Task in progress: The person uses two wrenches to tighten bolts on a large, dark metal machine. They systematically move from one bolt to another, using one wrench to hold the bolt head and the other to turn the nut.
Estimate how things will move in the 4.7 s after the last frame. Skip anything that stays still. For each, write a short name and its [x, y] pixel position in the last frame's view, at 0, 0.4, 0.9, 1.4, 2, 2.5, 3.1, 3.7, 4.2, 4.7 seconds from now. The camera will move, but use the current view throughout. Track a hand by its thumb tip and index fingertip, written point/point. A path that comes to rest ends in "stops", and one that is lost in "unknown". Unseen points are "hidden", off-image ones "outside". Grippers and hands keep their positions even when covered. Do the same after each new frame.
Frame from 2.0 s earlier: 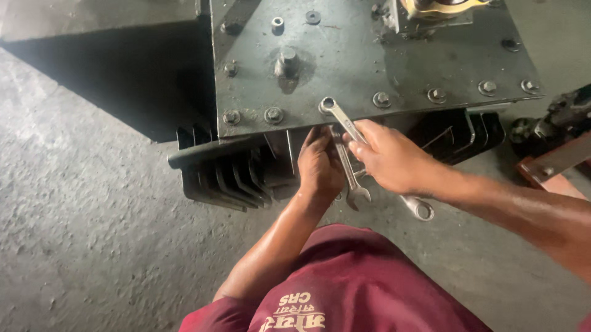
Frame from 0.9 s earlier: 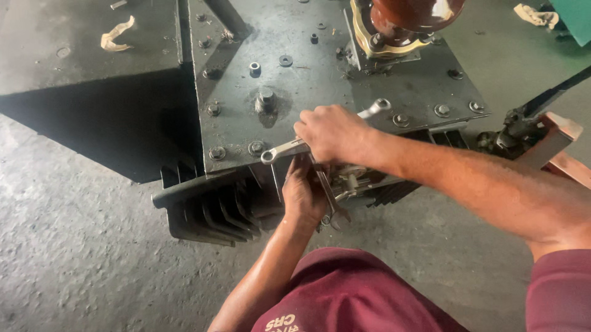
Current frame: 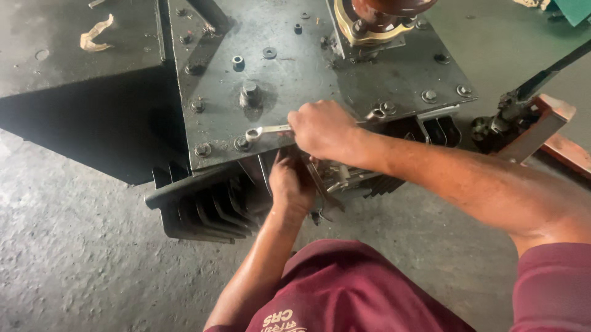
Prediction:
silver double ring spanner: [316, 125] [360, 99] [353, 98] [357, 97] [355, 93] [309, 191] [358, 121] [360, 131] [308, 179] [360, 143]
silver open-ended wrench: [319, 183] [314, 181] [317, 179] [319, 178] [321, 175] [319, 168] [318, 178] stops
left hand: [293, 153]/[295, 137] [286, 130]/[301, 132] [291, 117]/[298, 122] [293, 116]/[301, 123] [295, 109]/[305, 114] [292, 109]/[304, 122] [291, 113]/[297, 120] [292, 114]/[296, 119] [275, 117]/[294, 116] [291, 117]/[301, 122]
right hand: [295, 130]/[302, 127] [328, 110]/[330, 112] [325, 108]/[343, 111] [337, 102]/[352, 104] [350, 100]/[352, 99] [299, 178]/[304, 189] [372, 119]/[361, 120] [386, 135]/[369, 142] [301, 190]/[298, 196] [362, 140]/[363, 158]

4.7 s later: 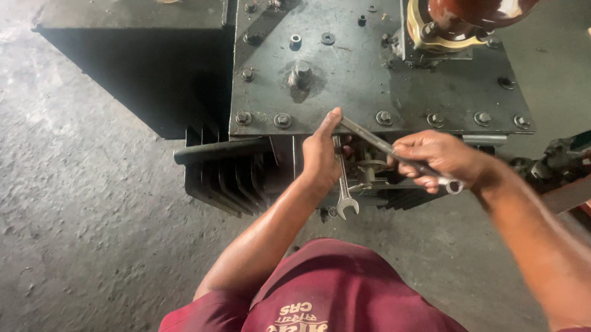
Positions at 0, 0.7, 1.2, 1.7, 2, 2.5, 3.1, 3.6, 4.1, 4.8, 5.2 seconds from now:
silver double ring spanner: [395, 152] [322, 176] [408, 132] [379, 172] [343, 179] [410, 112] [404, 87] [408, 105] [402, 150] [377, 174] [406, 106]
left hand: [334, 110]/[341, 117] [334, 109]/[338, 121] [339, 113]/[344, 122] [336, 114]/[343, 124] [334, 115]/[343, 117] [336, 113]/[343, 117] [334, 107]/[341, 116] [337, 97]/[344, 107] [342, 111]/[350, 124] [337, 112]/[348, 120] [337, 102]/[345, 113]
right hand: [398, 149]/[394, 167] [323, 163]/[320, 173] [419, 133]/[399, 138] [371, 173]/[356, 171] [334, 181]/[328, 182] [441, 110]/[423, 108] [418, 74]/[420, 69] [416, 107]/[438, 110] [402, 153]/[396, 168] [374, 174]/[361, 182] [426, 105]/[406, 108]

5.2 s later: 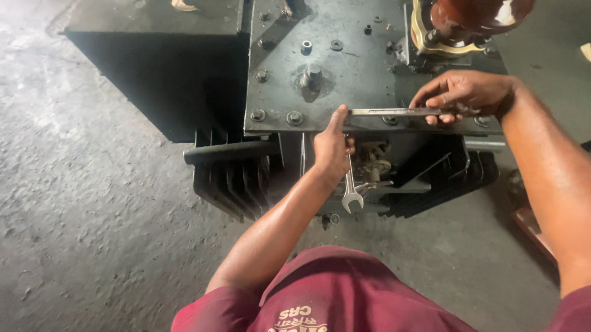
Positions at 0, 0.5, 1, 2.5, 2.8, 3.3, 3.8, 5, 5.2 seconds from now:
silver double ring spanner: [408, 112] [409, 131] [345, 170] [376, 113] [371, 112] [366, 113] [382, 117] [443, 118] [411, 163]
silver open-ended wrench: [349, 172] [350, 171] hidden [373, 173] [366, 171] [364, 170] [372, 174] [379, 175] [379, 170]
left hand: [343, 107]/[350, 118] [345, 103]/[350, 115] [343, 110]/[350, 131] [364, 138]/[371, 139] [361, 135]/[368, 134] [358, 137]/[367, 133] [360, 116]/[382, 121] [380, 107]/[386, 118] [378, 109]/[385, 123]
right hand: [427, 111]/[408, 114] [414, 133]/[400, 142] [339, 172]/[334, 172] [374, 118]/[380, 121] [376, 118]/[375, 118] [368, 119]/[370, 118] [377, 120]/[382, 117] [405, 121]/[416, 122] [396, 142]/[403, 148]

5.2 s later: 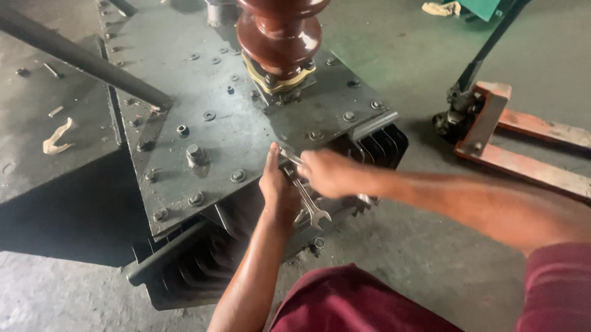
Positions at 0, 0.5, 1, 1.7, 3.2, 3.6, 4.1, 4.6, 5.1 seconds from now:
silver double ring spanner: [323, 175] [304, 115] [327, 127] [318, 116] [338, 145] [325, 120] [327, 117] [331, 113] [316, 193]
silver open-ended wrench: [304, 194] [301, 197] [304, 196] [304, 195] [308, 191] [307, 196] [310, 195] [317, 189] [319, 190]
left hand: [272, 147]/[286, 153] [271, 147]/[282, 150] [273, 148]/[284, 153] [271, 146]/[286, 152] [277, 143]/[286, 144] [279, 144]/[287, 145] [277, 142]/[288, 141] [284, 133]/[296, 138] [275, 137]/[295, 144]
right hand: [300, 166]/[310, 166] [286, 130]/[297, 131] [297, 144]/[307, 140] [286, 135]/[309, 134] [297, 150]/[313, 150] [291, 131]/[307, 134] [302, 133]/[304, 134] [305, 125]/[317, 124] [296, 208]/[293, 196]

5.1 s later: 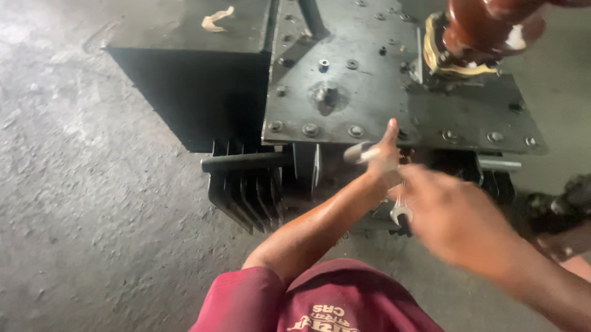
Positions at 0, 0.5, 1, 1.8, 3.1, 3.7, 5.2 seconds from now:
silver double ring spanner: [429, 192] [419, 192] [406, 193] [475, 125] [474, 149] [475, 160] [460, 161]
silver open-ended wrench: [402, 192] [392, 192] [393, 175] [413, 197] [424, 188] [422, 190] [416, 189]
left hand: [393, 120]/[406, 137] [384, 125]/[396, 138] [376, 131]/[389, 144] [414, 127]/[422, 140] [428, 117]/[434, 126] [429, 120]/[435, 137] [424, 122]/[430, 135]
right hand: [400, 193]/[401, 181] [296, 273]/[279, 249] [360, 191]/[350, 167] [448, 132]/[449, 133] [461, 142]/[474, 149] [457, 141]/[467, 142] [444, 149]/[452, 147]

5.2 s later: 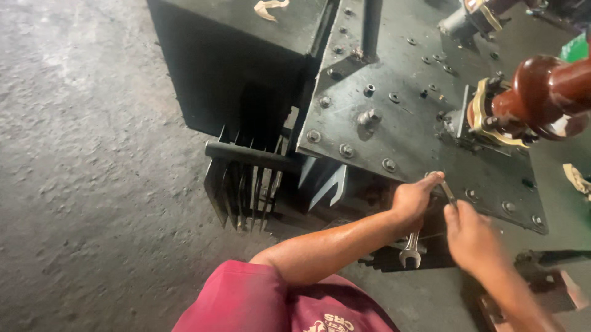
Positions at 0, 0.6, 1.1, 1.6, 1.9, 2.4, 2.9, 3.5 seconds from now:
silver double ring spanner: [464, 219] [489, 175] [487, 218] [469, 177] [463, 193] [406, 232] [443, 243] [450, 202]
silver open-ended wrench: [415, 234] [410, 234] [411, 234] [388, 227] [381, 218] [382, 225] [382, 233] [378, 213]
left hand: [442, 173]/[442, 186] [433, 174]/[437, 185] [433, 174]/[434, 186] [414, 167]/[412, 178] [406, 160]/[402, 168] [401, 172]/[404, 177] [403, 178]/[402, 185] [394, 165]/[392, 171]
right hand: [453, 204]/[459, 204] [455, 170]/[461, 175] [468, 205]/[467, 197] [470, 180]/[461, 176] [479, 200]/[476, 200] [402, 231]/[399, 238] [450, 256]/[427, 247] [460, 206]/[446, 216]

